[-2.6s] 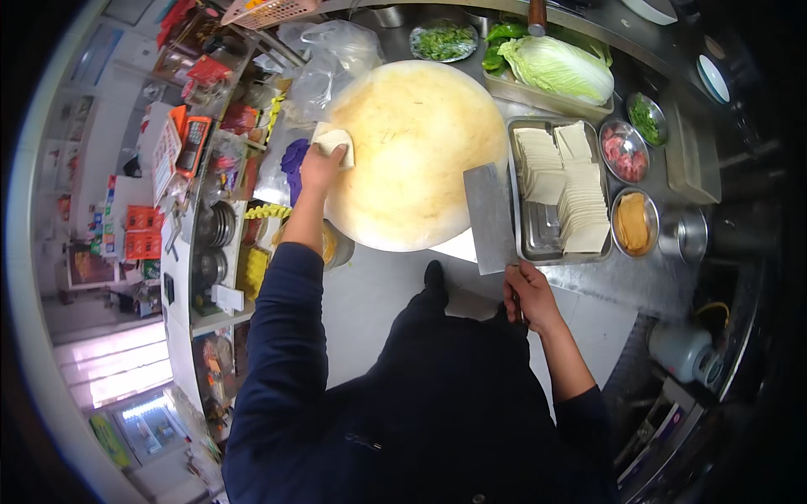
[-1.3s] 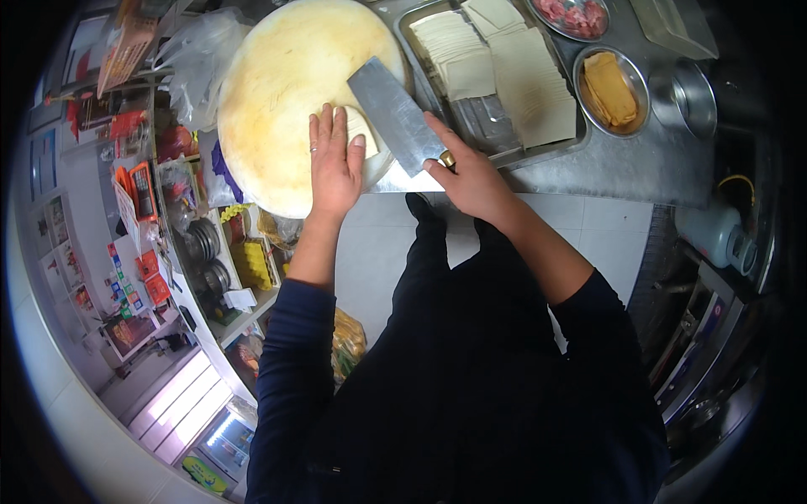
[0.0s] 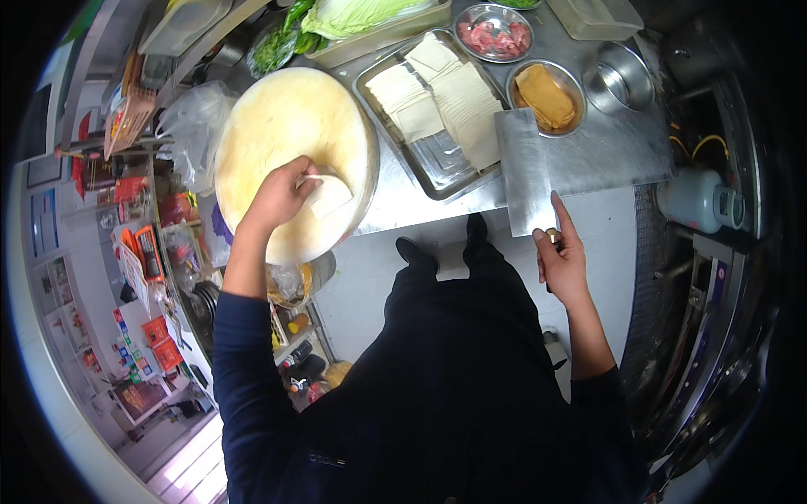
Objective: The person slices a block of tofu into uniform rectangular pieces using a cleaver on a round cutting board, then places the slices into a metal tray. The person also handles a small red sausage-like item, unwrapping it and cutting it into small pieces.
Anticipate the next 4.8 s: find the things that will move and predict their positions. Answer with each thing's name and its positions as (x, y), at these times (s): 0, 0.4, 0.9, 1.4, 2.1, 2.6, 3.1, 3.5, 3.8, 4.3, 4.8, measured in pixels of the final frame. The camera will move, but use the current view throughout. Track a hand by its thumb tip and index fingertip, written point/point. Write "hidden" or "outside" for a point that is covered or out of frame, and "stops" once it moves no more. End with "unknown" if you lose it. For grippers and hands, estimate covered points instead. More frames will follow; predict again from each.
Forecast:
steel cleaver: (525, 173) (546, 185) (549, 196) (482, 189) (369, 175) (365, 177) (359, 177) (366, 176) (363, 178) (353, 186) (348, 188)
white tofu block: (330, 198) (330, 198) hidden hidden (322, 181) (321, 183) (319, 184) (316, 185) (307, 189) (303, 190) (310, 193)
thin tofu slice: (315, 180) (416, 138) (427, 123) (417, 119) stops
left hand: (317, 184)/(312, 177) (403, 132)/(407, 123) (415, 112)/(433, 105) (314, 154)/(310, 139) (348, 190)/(331, 168) (349, 191)/(331, 169) (352, 191)/(332, 168) (343, 190)/(314, 169) (349, 189)/(318, 168) (352, 188)/(318, 168) (290, 191)/(279, 182)
right hand: (537, 236)/(552, 195) (548, 248)/(567, 211) (550, 257)/(569, 223) (506, 249)/(513, 210) (405, 218)/(401, 179) (398, 223)/(397, 177) (389, 224)/(387, 176) (391, 222)/(407, 214) (382, 227)/(409, 224) (368, 235)/(394, 233) (367, 232)/(394, 230)

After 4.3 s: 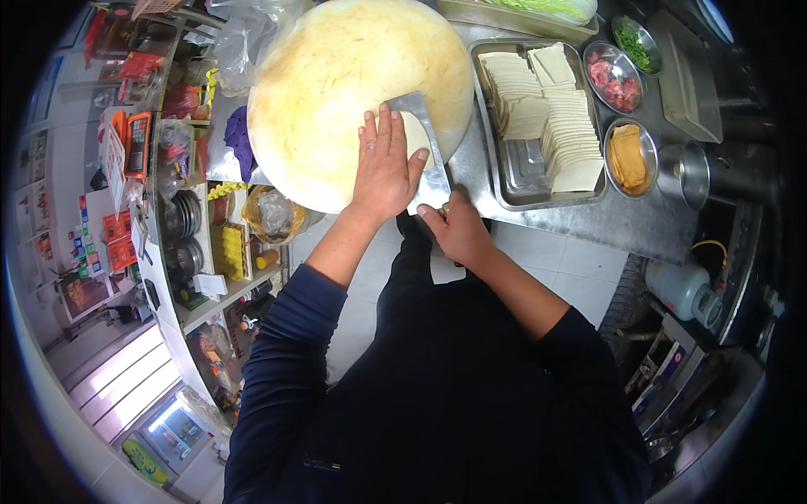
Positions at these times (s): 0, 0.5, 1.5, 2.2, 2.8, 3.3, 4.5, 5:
steel cleaver: (421, 150) (415, 150) (412, 153) (411, 152) (403, 136) (377, 132) (617, 222) (589, 218)
white tofu block: (406, 140) (403, 141) (405, 143) (403, 142) (380, 132) (351, 132) (630, 216) (603, 212)
thin tofu slice: hidden hidden hidden hidden hidden (362, 147) (526, 134) (526, 123)
left hand: (424, 153)/(392, 115) (354, 128)/(336, 111) (368, 117)/(356, 95) (336, 123)/(343, 102) (374, 135)/(397, 123) (338, 119)/(367, 99) (522, 126)/(520, 118) (514, 117)/(509, 106)
right hand: (421, 209)/(445, 215) (420, 205)/(444, 212) (417, 212)/(444, 217) (424, 207)/(435, 219) (440, 202)/(449, 222) (427, 199)/(437, 221) (597, 270)/(590, 285) (575, 272)/(568, 279)

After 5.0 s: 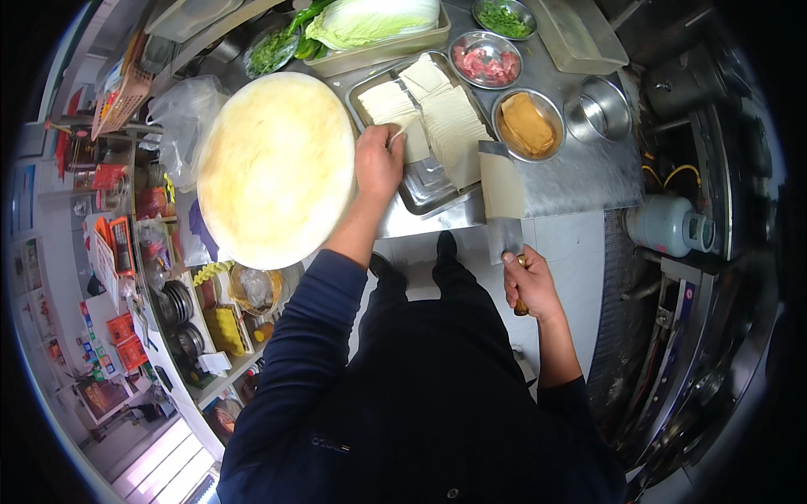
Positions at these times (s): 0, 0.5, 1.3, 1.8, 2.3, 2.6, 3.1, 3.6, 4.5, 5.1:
steel cleaver: (502, 198) (336, 197) (357, 181) (340, 177) (335, 178) (333, 179) (332, 181) (324, 189) (319, 196) (320, 199)
white tofu block: (502, 186) (330, 190) (314, 195) (307, 200) (308, 200) (308, 199) (310, 198) (312, 196) (316, 197) (319, 198)
left hand: (402, 138)/(394, 130) (355, 200)/(326, 168) (322, 194)/(300, 176) (329, 192)/(305, 172) stops
right hand: (505, 253)/(504, 262) (363, 244)/(377, 247) (386, 220)/(402, 224) (367, 211)/(390, 215) (361, 215)/(381, 217) (356, 217)/(378, 219) (354, 218)/(375, 220) (346, 228)/(366, 229) (337, 238)/(366, 235) (338, 243)/(366, 237)

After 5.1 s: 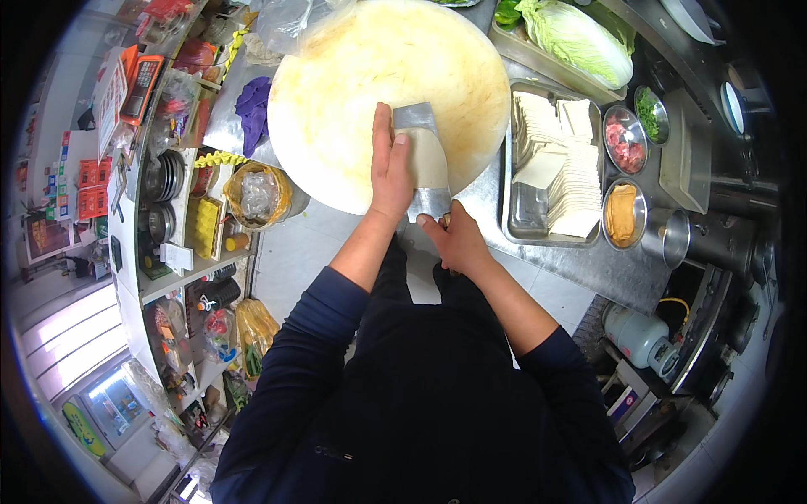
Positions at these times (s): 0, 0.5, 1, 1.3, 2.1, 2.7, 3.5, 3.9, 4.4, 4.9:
steel cleaver: (422, 161) (424, 161) (428, 156) (439, 137) (461, 140) (610, 231) (551, 223) (427, 162) (499, 227) (452, 157)
white tofu block: (422, 159) (425, 157) (426, 150) (435, 133) (462, 140) (611, 227) (551, 219) (427, 155) (423, 156) (405, 155)
thin tofu slice: hidden hidden hidden hidden (439, 159) (510, 183) (540, 169) stops
right hand: (419, 216)/(446, 224) (421, 216)/(444, 225) (434, 211)/(437, 224) (465, 199)/(459, 225) (486, 221)/(484, 239) (590, 276)/(583, 289) (537, 278)/(534, 274) (426, 218)/(434, 221) (498, 278)/(498, 277) (460, 210)/(467, 212)

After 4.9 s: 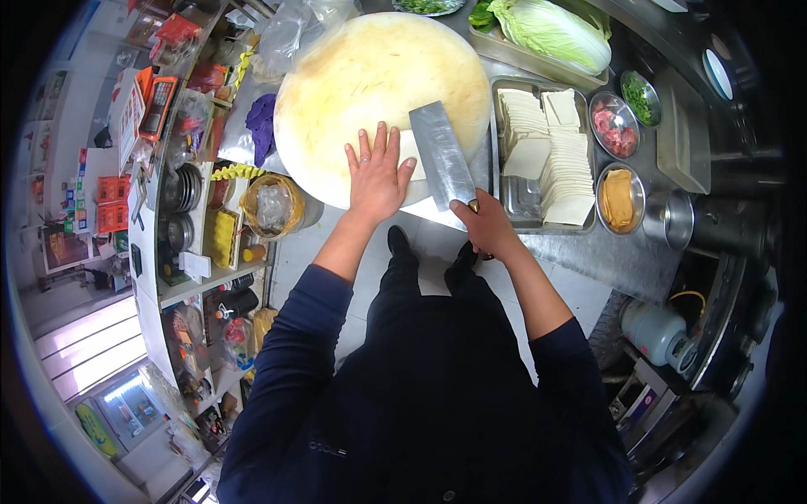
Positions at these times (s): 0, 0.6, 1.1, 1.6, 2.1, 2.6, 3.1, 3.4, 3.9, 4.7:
steel cleaver: (443, 155) (440, 151) (431, 148) (427, 151) (425, 152) (416, 157) (412, 158) (418, 149) (426, 130) (597, 198)
white tofu block: (398, 156) (396, 156) (396, 156) (404, 157) (404, 156) (404, 158) (406, 158) (414, 146) (424, 129) (596, 191)
thin tofu slice: hidden hidden hidden hidden hidden hidden hidden hidden (417, 141) (502, 168)
left hand: (412, 161)/(393, 129) (419, 160)/(405, 128) (420, 160)/(404, 127) (373, 139)/(364, 118) (370, 133)/(370, 114) (372, 133)/(374, 115) (371, 131)/(375, 113) (349, 132)/(370, 120) (396, 126)/(414, 116) (497, 151)/(494, 148)
right hand: (452, 204)/(461, 206) (451, 201)/(459, 207) (440, 198)/(454, 205) (435, 200)/(450, 213) (429, 201)/(448, 212) (421, 207)/(442, 217) (417, 210)/(433, 217) (432, 198)/(438, 214) (456, 198)/(452, 213) (577, 246)/(573, 261)

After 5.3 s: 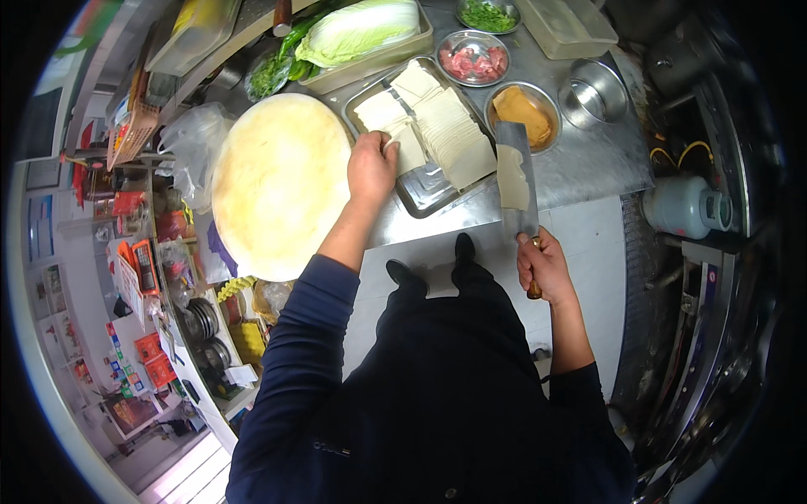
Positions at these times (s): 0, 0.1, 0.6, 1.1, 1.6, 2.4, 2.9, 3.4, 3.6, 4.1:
steel cleaver: (517, 183) (499, 178) (275, 241) (214, 338) (293, 234) (336, 218) (309, 117) (284, 165) (276, 172) (291, 178)
white tofu block: (512, 178) (493, 176) (264, 246) hidden hidden hidden hidden hidden hidden hidden
left hand: (396, 143)/(385, 140) (387, 150)/(376, 140) (284, 239)/(249, 221) (202, 326)/(195, 320) (225, 279)/(224, 277) (231, 216)/(227, 204) (318, 386)/(304, 385) (326, 371)/(313, 368) (330, 366)/(316, 361) (307, 348)/(297, 344)
right hand: (520, 236)/(521, 244) (506, 235)/(505, 238) (326, 278)/(338, 271) (240, 349)/(243, 338) (316, 268)/(325, 272) (363, 257)/(358, 218) (331, 132)/(327, 103) (312, 164)/(296, 147) (311, 176)/(291, 157) (321, 197)/(313, 164)

